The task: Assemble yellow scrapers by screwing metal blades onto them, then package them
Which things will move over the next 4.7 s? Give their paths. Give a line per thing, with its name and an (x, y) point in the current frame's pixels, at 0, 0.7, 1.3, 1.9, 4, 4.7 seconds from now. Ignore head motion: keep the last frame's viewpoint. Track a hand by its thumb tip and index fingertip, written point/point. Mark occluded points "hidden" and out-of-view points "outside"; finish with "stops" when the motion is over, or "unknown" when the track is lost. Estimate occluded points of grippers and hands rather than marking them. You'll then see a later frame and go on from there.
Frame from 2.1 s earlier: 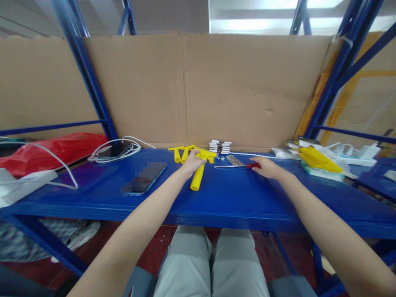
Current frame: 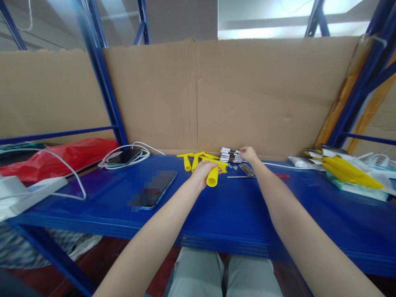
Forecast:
yellow scraper with fitted blade: (213, 172) (214, 171) (213, 175) (212, 174) (209, 169) (212, 164)
black and white packaging sleeve: (231, 151) (244, 139) (239, 163) (233, 164) (234, 164) (239, 162)
left hand: (217, 164)/(215, 159) (216, 163)/(213, 157) (220, 167)/(222, 164) (218, 166)/(220, 161) (214, 159)/(213, 154) (207, 157)/(206, 150)
right hand: (240, 153)/(238, 150) (250, 142)/(248, 138) (250, 159)/(247, 155) (245, 159)/(241, 157) (241, 159)/(248, 167) (247, 152)/(250, 160)

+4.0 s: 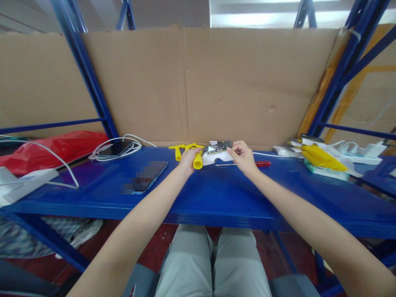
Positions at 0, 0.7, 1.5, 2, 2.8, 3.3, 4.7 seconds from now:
yellow scraper with fitted blade: (198, 159) (201, 154) (214, 162) (220, 161) (218, 159) (215, 159) (210, 163)
black and white packaging sleeve: (217, 152) (223, 150) (213, 156) (217, 152) (211, 149) (208, 149) (198, 149)
left hand: (203, 149)/(202, 145) (196, 147)/(195, 141) (205, 148)/(200, 138) (201, 140)/(210, 142) (207, 149)/(207, 148) (205, 149)/(204, 148) (195, 151)/(194, 150)
right hand: (227, 148)/(233, 155) (233, 142)/(236, 150) (223, 149)/(227, 154) (227, 146)/(233, 153) (222, 148)/(228, 149) (215, 158)/(218, 157) (214, 172)/(209, 156)

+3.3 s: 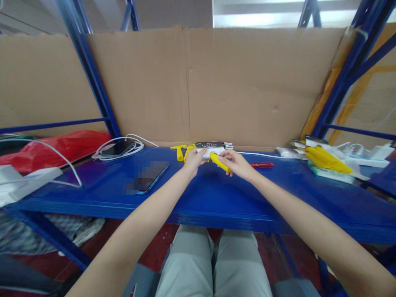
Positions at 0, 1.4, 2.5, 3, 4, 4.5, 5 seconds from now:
yellow scraper with fitted blade: (217, 159) (212, 163) (251, 152) (289, 164) (287, 165) stops
black and white packaging sleeve: (210, 149) (200, 149) (238, 134) (272, 156) (275, 152) stops
left hand: (206, 149)/(206, 149) (197, 152)/(196, 150) (209, 149)/(201, 143) (210, 151)/(204, 144) (211, 153)/(206, 146) stops
right hand: (217, 159)/(220, 157) (216, 173)/(211, 156) (244, 150)/(244, 137) (281, 161)/(277, 159) unknown

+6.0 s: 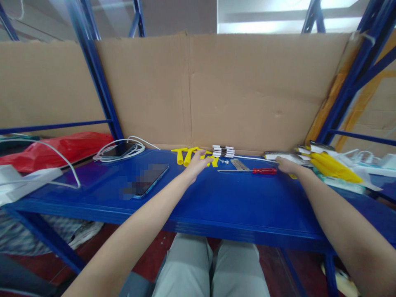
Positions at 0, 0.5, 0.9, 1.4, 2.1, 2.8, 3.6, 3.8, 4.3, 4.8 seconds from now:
yellow scraper handle: (204, 155) (204, 155) (204, 155) (204, 155) (204, 155) (199, 152) (221, 162) (218, 167) (209, 169) (207, 169)
left hand: (213, 158)/(208, 151) (210, 159)/(209, 152) (204, 166)/(209, 162) (199, 166)/(199, 159) (206, 165)/(205, 162) (199, 153)/(196, 152) (213, 172)/(219, 157) (213, 176)/(220, 158) (207, 172)/(213, 162) (206, 173)/(210, 162)
right hand: (280, 167)/(272, 161) (277, 164)/(273, 157) (244, 160)/(239, 157) (238, 168)/(231, 166) (236, 168)/(230, 165) (236, 168)/(231, 165) (242, 155)/(239, 155) (234, 160)/(232, 160) (233, 166)/(232, 171) (245, 171)/(241, 173)

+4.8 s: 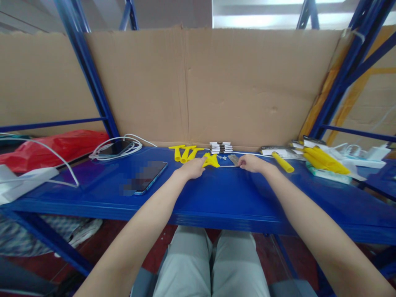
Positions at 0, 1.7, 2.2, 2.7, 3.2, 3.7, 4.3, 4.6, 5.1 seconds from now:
metal scraper blade: (237, 159) (237, 159) (240, 160) (238, 153) (223, 160) (220, 163) (221, 156) (220, 159) (221, 160)
right hand: (242, 166)/(237, 168) (239, 161)/(242, 165) (238, 162)/(240, 162) (238, 154)/(238, 155) (226, 163)/(227, 161) (225, 164)/(226, 163) (225, 159)/(227, 158) (226, 165)/(221, 160) (223, 169)/(214, 161)

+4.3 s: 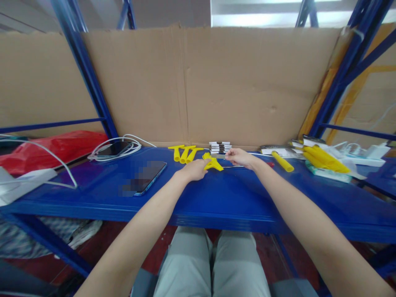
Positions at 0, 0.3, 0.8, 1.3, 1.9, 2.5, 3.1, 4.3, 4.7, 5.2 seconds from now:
metal scraper blade: (221, 156) (219, 159) (220, 160) (223, 164) (221, 160) (222, 161) (222, 161) (222, 164) (227, 168) (228, 168)
left hand: (206, 171)/(211, 160) (206, 170)/(210, 159) (206, 170)/(214, 157) (207, 167)/(216, 157) (206, 168)/(217, 157) (207, 168)/(218, 159) (208, 168)/(219, 160) (207, 170)/(220, 162) (212, 172)/(226, 166) (212, 171)/(225, 166)
right hand: (224, 159)/(227, 157) (225, 165)/(221, 160) (223, 169)/(213, 161) (221, 164)/(223, 164) (221, 161)/(225, 160) (221, 163)/(223, 162) (222, 163)/(224, 163) (220, 169)/(226, 169) (220, 157)/(227, 161) (220, 159)/(226, 162)

